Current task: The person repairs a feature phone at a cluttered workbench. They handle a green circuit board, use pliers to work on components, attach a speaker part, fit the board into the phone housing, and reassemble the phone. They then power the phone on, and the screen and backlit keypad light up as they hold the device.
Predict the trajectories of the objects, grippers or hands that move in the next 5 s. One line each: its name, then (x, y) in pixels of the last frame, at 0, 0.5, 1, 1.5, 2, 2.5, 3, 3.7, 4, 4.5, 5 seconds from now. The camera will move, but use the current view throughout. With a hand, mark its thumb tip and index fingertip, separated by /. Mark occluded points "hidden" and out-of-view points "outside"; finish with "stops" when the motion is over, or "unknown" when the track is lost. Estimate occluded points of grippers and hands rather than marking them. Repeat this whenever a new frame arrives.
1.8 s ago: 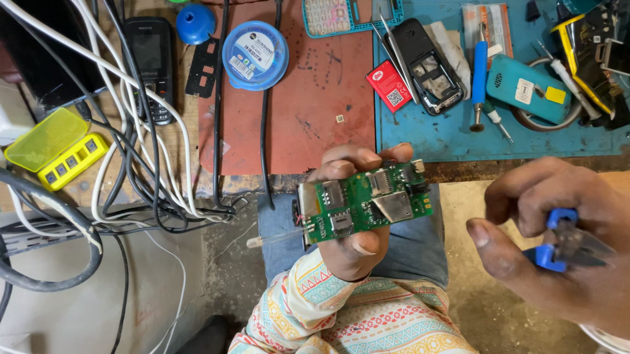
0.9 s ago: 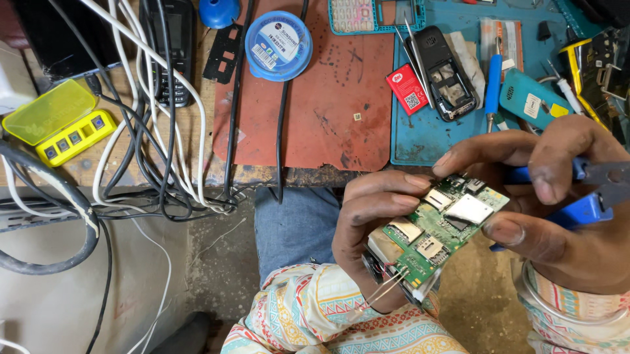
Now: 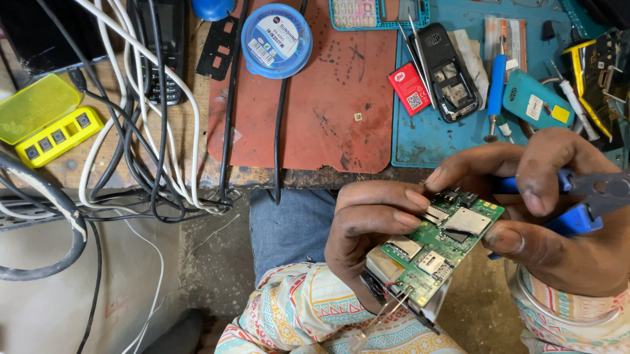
green phone circuit board with screen: (435, 245) (429, 242) (432, 233) (441, 236) (434, 241) (430, 225) (357, 172) (367, 234) (388, 238) (397, 204) (360, 199)
blue-handled cutting pliers: (573, 201) (573, 200) (593, 216) (599, 216) (584, 208) (584, 213) (496, 189) (494, 268) (497, 287) (461, 295) (492, 175)
left hand: (438, 268)/(406, 219) (428, 268)/(403, 212) (436, 263)/(407, 203) (458, 265)/(416, 209) (445, 257)/(412, 213) (438, 237)/(393, 179) (367, 184)/(315, 128) (325, 252)/(334, 219) (312, 329)/(401, 229) (394, 251)/(355, 126) (362, 245)/(328, 173)
right hand: (500, 223)/(532, 193) (492, 226)/(525, 194) (499, 243)/(544, 204) (503, 238)/(562, 199) (505, 231)/(542, 196) (491, 226)/(549, 194) (421, 191)/(470, 177) (404, 246)/(473, 238) (406, 262)/(485, 260) (405, 240)/(462, 278) (457, 178)/(483, 156)

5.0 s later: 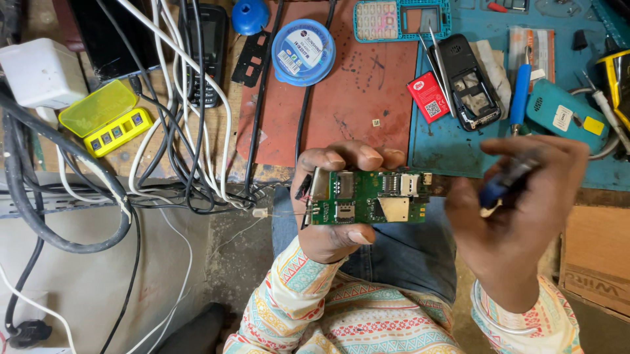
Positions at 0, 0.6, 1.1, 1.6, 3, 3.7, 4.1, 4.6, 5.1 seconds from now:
green phone circuit board with screen: (368, 197) (296, 166) (366, 132) (405, 104) (276, 93) (331, 130) (343, 142) (372, 150) (364, 128)
blue-handled cutting pliers: (505, 182) (368, 125) (394, 99) stops
left hand: (368, 240)/(340, 171) (302, 198)/(268, 123) (362, 145)/(328, 99) (367, 137)/(353, 142) (258, 94)/(293, 88) (308, 136)/(349, 110) (316, 156)/(353, 108) (350, 170)/(389, 140) (350, 152)/(374, 121)
right hand: (470, 184)/(497, 163) (360, 136)/(369, 84) (392, 155)/(387, 133) (423, 144)/(424, 124) (361, 258)/(358, 235) (446, 125)/(416, 72) (433, 161)/(446, 137) (421, 129)/(441, 102) (392, 174)/(391, 124)

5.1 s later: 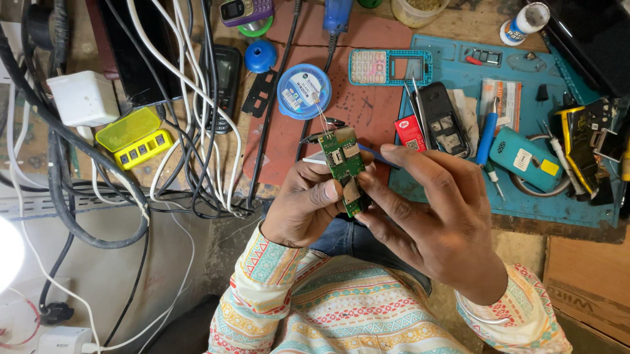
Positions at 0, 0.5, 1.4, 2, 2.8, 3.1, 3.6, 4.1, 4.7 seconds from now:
green phone circuit board with screen: (345, 169) (333, 155) (353, 164) (363, 168) (366, 176) (365, 179) (368, 179) (374, 182) (401, 182)
red phone battery: (411, 134) (411, 134) (433, 118) (422, 146) (367, 163) (369, 167) (372, 169) (387, 179) (416, 177)
left hand: (334, 186)/(357, 159) (317, 163)/(346, 146) (339, 168)/(368, 152) (344, 171)/(376, 161) (343, 171)/(380, 166) (338, 172)/(379, 178) (344, 175)/(380, 180) (365, 185)/(388, 192) (396, 184)/(402, 171)
right hand: (364, 209)/(363, 175) (441, 149)/(460, 110) (449, 113)/(441, 111) (440, 142)/(445, 134) (377, 174)/(376, 148) (394, 190)/(381, 151) (394, 195)/(381, 155) (406, 222)/(405, 173) (396, 208)/(419, 171)

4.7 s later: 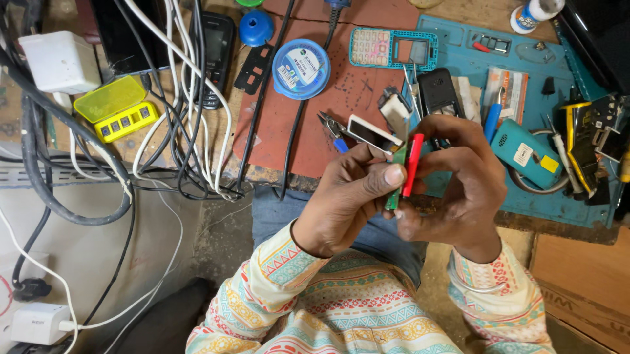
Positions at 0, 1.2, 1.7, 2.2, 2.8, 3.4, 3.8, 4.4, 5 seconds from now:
green phone circuit board with screen: (398, 169) (312, 135) (313, 137) (335, 152) (356, 152) (381, 123) (353, 137) (334, 120) (340, 141)
red phone battery: (413, 165) (331, 135) (334, 136) (354, 151) (377, 152) (396, 136) (398, 139) (377, 107) (373, 105)
metal tweezers: (412, 90) (412, 90) (403, 81) (378, 144) (411, 151) (435, 149) (445, 141) (386, 99) (383, 91)
left hand: (393, 171)/(399, 159) (330, 157)/(323, 146) (333, 159)/(322, 152) (343, 176)/(336, 163) (349, 186)/(347, 147) (378, 175)/(368, 146) (336, 157)/(346, 127) (301, 131)/(335, 117) (343, 174)/(342, 128)
right hand: (391, 196)/(418, 158) (414, 124)/(430, 108) (412, 106)/(420, 87) (344, 164)/(347, 154) (365, 164)/(368, 156) (385, 146)/(397, 132) (410, 134)/(404, 128) (378, 114)/(392, 88) (382, 149)/(374, 126)

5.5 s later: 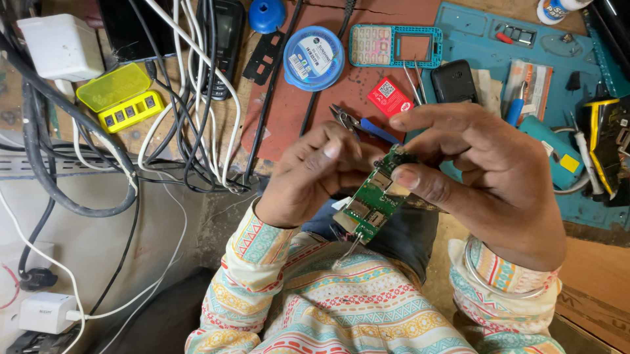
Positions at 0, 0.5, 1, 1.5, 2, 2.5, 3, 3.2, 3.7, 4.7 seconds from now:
green phone circuit board with screen: (377, 197) (363, 167) (335, 152) (340, 165) (343, 188) (353, 200) (357, 205) (357, 211) (361, 221) (369, 219)
blue-handled cutting pliers: (366, 131) (366, 131) (367, 129) (415, 175) (410, 189) (406, 195) (409, 200) (409, 206) (417, 216) (434, 209)
left hand: (330, 143)/(350, 152) (335, 168)/(367, 136) (315, 155)/(332, 104) (326, 178)/(333, 114) (322, 193)/(346, 133) (333, 193)/(358, 144) (340, 197)/(363, 151) (339, 204)/(369, 157) (348, 218)/(379, 173) (345, 219)/(381, 162)
right hand: (403, 177)/(408, 123) (421, 119)/(430, 91) (364, 171)/(377, 120) (396, 188)/(417, 143) (395, 198)/(413, 157) (396, 204)/(412, 162) (399, 208)/(418, 165) (401, 210)/(420, 173) (406, 218)/(425, 183) (422, 220)/(438, 173)

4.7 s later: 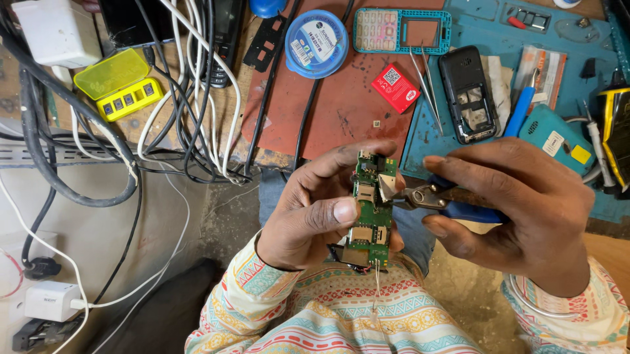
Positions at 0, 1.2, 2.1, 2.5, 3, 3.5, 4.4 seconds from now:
green phone circuit board with screen: (372, 209) (373, 203) (382, 232) (384, 242) (392, 250) (402, 252) (402, 222)
blue-handled cutting pliers: (440, 199) (441, 194) (440, 215) (455, 236) (459, 249) (462, 251) (461, 240)
left hand: (347, 209)/(385, 151) (356, 214)/(365, 148) (367, 255)/(372, 184) (371, 274)/(371, 205) (369, 280)/(379, 205) (379, 282)/(386, 207) (388, 224)/(395, 181)
right hand: (426, 211)/(444, 162) (429, 199)/(460, 158) (432, 216)/(462, 180) (447, 241)/(475, 199) (463, 255)/(480, 228) (478, 264)/(481, 235) (480, 257)/(486, 228)

